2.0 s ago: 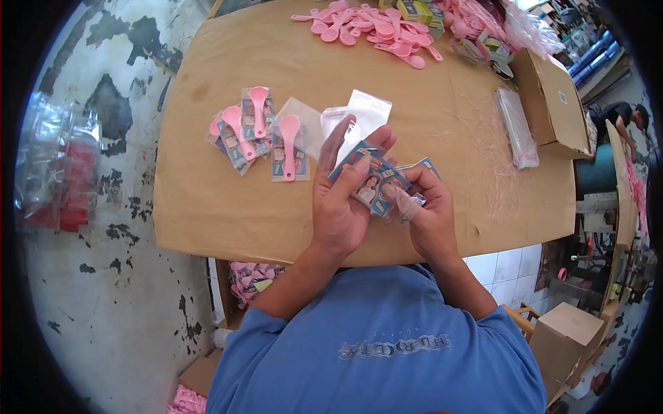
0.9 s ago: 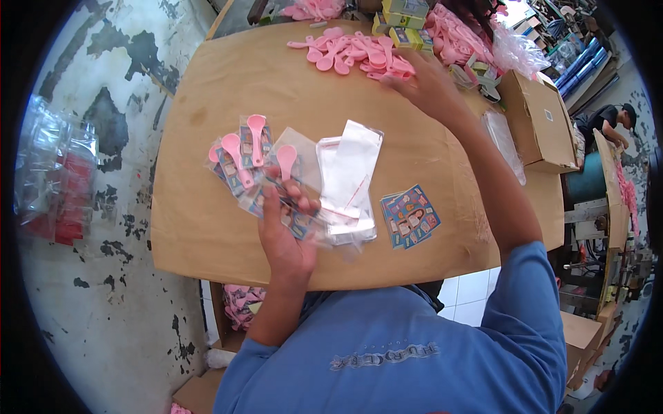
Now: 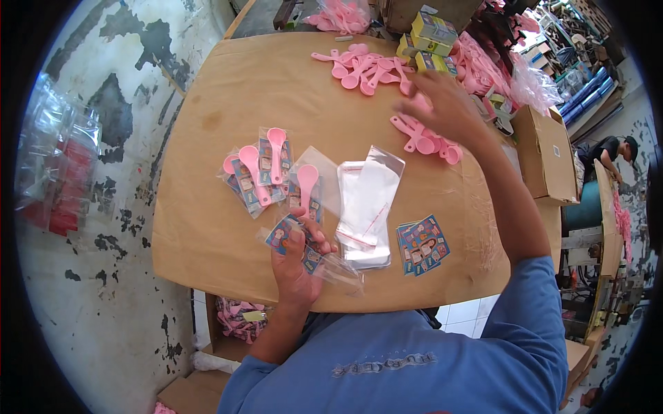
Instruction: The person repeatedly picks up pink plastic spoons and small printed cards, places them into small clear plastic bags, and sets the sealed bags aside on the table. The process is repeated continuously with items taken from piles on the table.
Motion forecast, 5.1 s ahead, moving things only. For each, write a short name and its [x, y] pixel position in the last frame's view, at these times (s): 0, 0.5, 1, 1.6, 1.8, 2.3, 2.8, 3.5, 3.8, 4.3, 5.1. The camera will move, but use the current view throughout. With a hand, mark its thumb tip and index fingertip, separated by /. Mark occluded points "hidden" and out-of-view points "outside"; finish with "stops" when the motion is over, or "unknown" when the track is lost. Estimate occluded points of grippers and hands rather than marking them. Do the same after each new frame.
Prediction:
blue printed card: [297, 244] [296, 254] [294, 257] [274, 227] [290, 205] [370, 207] [392, 224] [403, 236] [435, 248] [417, 264] [415, 264]
small clear plastic bag: [309, 254] [307, 261] [307, 265] [285, 231] [301, 208] [391, 217] [396, 230] [408, 252] [438, 238] [419, 255] [418, 254]
pink plastic spoon: hidden hidden hidden [442, 186] [451, 194] [407, 226] [388, 216] [404, 231] [445, 220] [426, 237] [421, 239]
bunch of pink spoons: [363, 68] [368, 74] [399, 107] [414, 105] stops
left hand: [292, 232]/[301, 209] [293, 245]/[301, 220] [290, 245]/[300, 220] [243, 203]/[255, 182] [257, 183]/[271, 161] [337, 188]/[348, 155] [369, 192]/[387, 174] [394, 197]/[413, 188] [411, 224]/[414, 200] [417, 243]/[412, 200] [416, 244]/[414, 215]
right hand: [398, 109]/[415, 92] [347, 73]/[350, 53] [385, 100]/[389, 88] [453, 167]/[454, 167] [466, 193]/[465, 195] [446, 230]/[425, 228] [406, 247]/[419, 227] [417, 243]/[405, 234] [436, 240]/[454, 192] [440, 219]/[451, 202] [518, 202]/[518, 202]

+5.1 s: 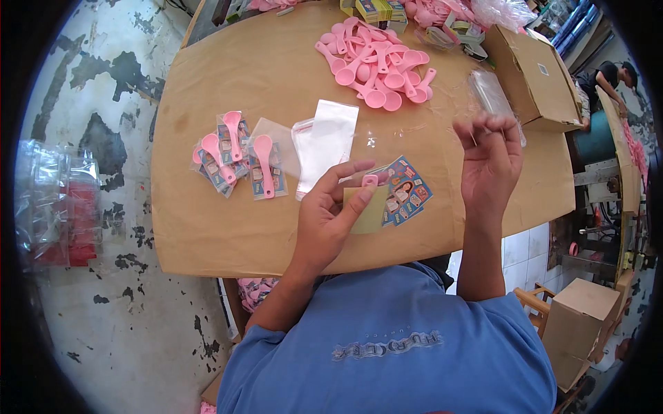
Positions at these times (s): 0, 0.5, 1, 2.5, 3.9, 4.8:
blue printed card: [368, 210] [374, 204] [369, 216] [228, 171] [197, 155] [197, 155]
small clear plastic bag: [369, 199] [374, 199] [369, 211] [225, 166] [196, 153] [196, 153]
pink plastic spoon: [370, 182] [375, 178] [367, 193] [222, 161] [197, 149] [197, 149]
blue printed card: [405, 189] [405, 189] [405, 189] [405, 189] [422, 175] [340, 147]
small clear plastic bag: hidden hidden hidden hidden [287, 152] [308, 171]
left hand: [373, 190]/[370, 160] [364, 189]/[366, 164] [342, 200]/[353, 194] [208, 189]/[221, 169] [314, 179]/[308, 176] [343, 214]/[333, 184]
right hand: [493, 123]/[492, 122] [392, 177]/[386, 168] [396, 192]/[387, 192] [417, 189]/[421, 178] [420, 181]/[428, 179] [360, 135]/[342, 135]

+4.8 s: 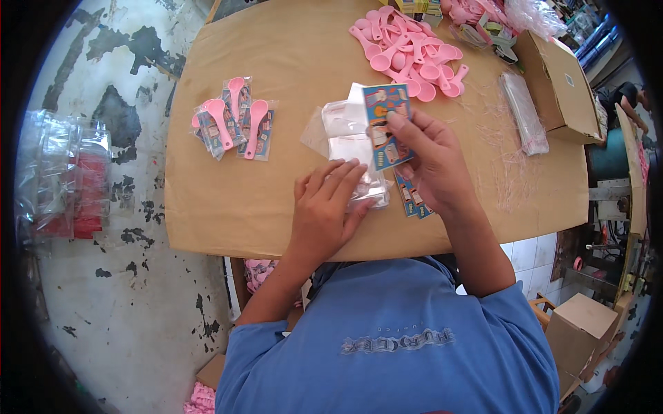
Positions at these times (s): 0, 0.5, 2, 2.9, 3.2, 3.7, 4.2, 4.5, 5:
blue printed card: [388, 126] [410, 161] [419, 165] [380, 170] [371, 182] [369, 175] [302, 165] [295, 185] [266, 165]
small clear plastic bag: [337, 153] [344, 155] [343, 148] [360, 159] [362, 177] [377, 180] [309, 168] [304, 190] [273, 166]
left hand: [368, 200]/[361, 169] [356, 153]/[377, 141] [373, 149]/[370, 136] [379, 152]/[367, 117] [350, 153]/[327, 109] [363, 150]/[367, 123] [281, 140]/[294, 125] [278, 162]/[293, 145] [235, 150]/[253, 125]
right hand: [398, 120]/[378, 119] [420, 163]/[408, 162] [428, 177]/[424, 172] [404, 179]/[404, 178] [396, 187]/[401, 186] [394, 191]/[413, 182] [443, 66]/[442, 60] [408, 56]/[420, 44] [456, 61]/[460, 57]

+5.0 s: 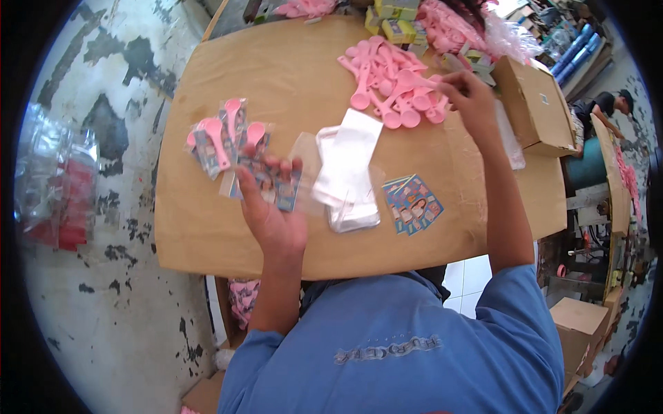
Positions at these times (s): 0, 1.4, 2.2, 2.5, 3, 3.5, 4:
blue printed card: [268, 184] [343, 186] [405, 203] [401, 207] [397, 221] [396, 226] [397, 208]
small clear plastic bag: [275, 186] [348, 196] [406, 188] [403, 190] [402, 207] [400, 212] [398, 200]
pink plastic spoon: [421, 82] [342, 179] [415, 169] [407, 176] [407, 196] [408, 206] [400, 183]
left hand: [238, 168]/[255, 145] [329, 156]/[349, 142] [391, 180]/[393, 150] [411, 186]/[407, 159] [405, 205]/[399, 158] [409, 211]/[405, 171] [398, 189]/[398, 173]
right hand: [442, 90]/[446, 86] [396, 243]/[395, 230] [417, 196]/[427, 148] [423, 188]/[440, 149] [422, 169]/[428, 153] [454, 152]/[459, 144] [445, 187]/[439, 179]

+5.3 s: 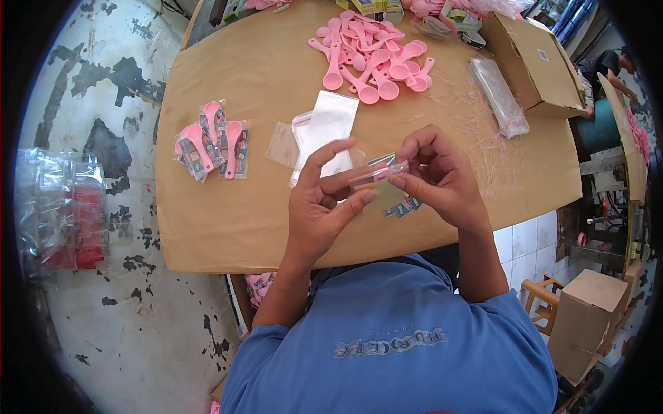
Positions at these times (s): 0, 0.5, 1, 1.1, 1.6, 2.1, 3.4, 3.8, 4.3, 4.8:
blue printed card: [381, 194] [249, 160] [256, 160] stops
small clear plastic bag: [379, 186] [254, 154] stops
pink plastic spoon: [381, 175] [259, 147] [253, 153] stops
small clear plastic bag: hidden hidden hidden hidden [292, 157] [371, 178] [344, 174] [336, 177] [335, 178] [338, 172]
left hand: [372, 190]/[363, 157] [263, 166]/[254, 140] [325, 171]/[313, 161] [336, 175]/[325, 166] [335, 172]/[328, 168] [368, 221]/[374, 218] [332, 162]/[338, 153] [328, 166]/[333, 155] [322, 169]/[325, 156] [328, 164]/[330, 153]
right hand: [396, 178]/[401, 158] [412, 178]/[416, 161] [414, 190]/[430, 171] [413, 189]/[427, 170] [427, 177]/[435, 168] [372, 167]/[372, 172] [426, 175]/[435, 162] [468, 148]/[467, 143] [452, 152]/[454, 136] [426, 179]/[440, 164]

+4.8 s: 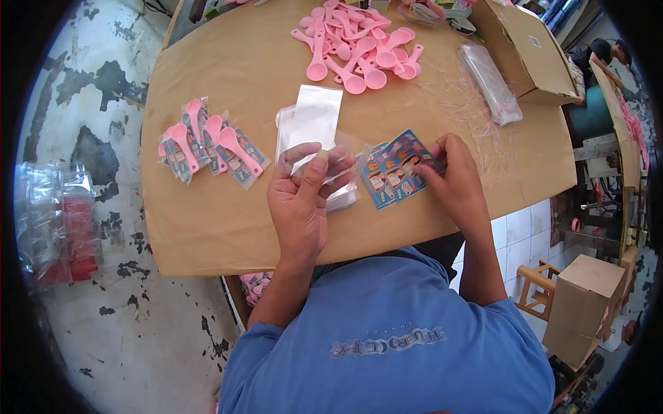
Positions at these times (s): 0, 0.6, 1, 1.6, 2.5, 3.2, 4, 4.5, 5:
blue printed card: [406, 158] [389, 166] [382, 183] [376, 178] [347, 188] [282, 210] [253, 186] [320, 195] [333, 194]
small clear plastic bag: [326, 166] [337, 155] [334, 161] [364, 176] [356, 195] [297, 217] [269, 191] [340, 202] [345, 207]
pink plastic spoon: [318, 54] [318, 54] [318, 54] [318, 54] [318, 54] [322, 54] [375, 210] [336, 205] [329, 191]
left hand: [316, 158]/[318, 145] [331, 150]/[331, 137] [344, 159]/[340, 141] [389, 188]/[378, 156] [347, 170]/[349, 136] [256, 192]/[283, 168] [214, 187]/[235, 147] [280, 183]/[313, 145] [310, 169]/[335, 145]
right hand: [419, 169]/[434, 154] [411, 172]/[405, 166] [399, 188]/[393, 171] [403, 181]/[399, 170] [376, 206]/[391, 183] [334, 50]/[313, 41] [392, 214]/[384, 201] [381, 220]/[380, 203] [378, 237]/[381, 215]

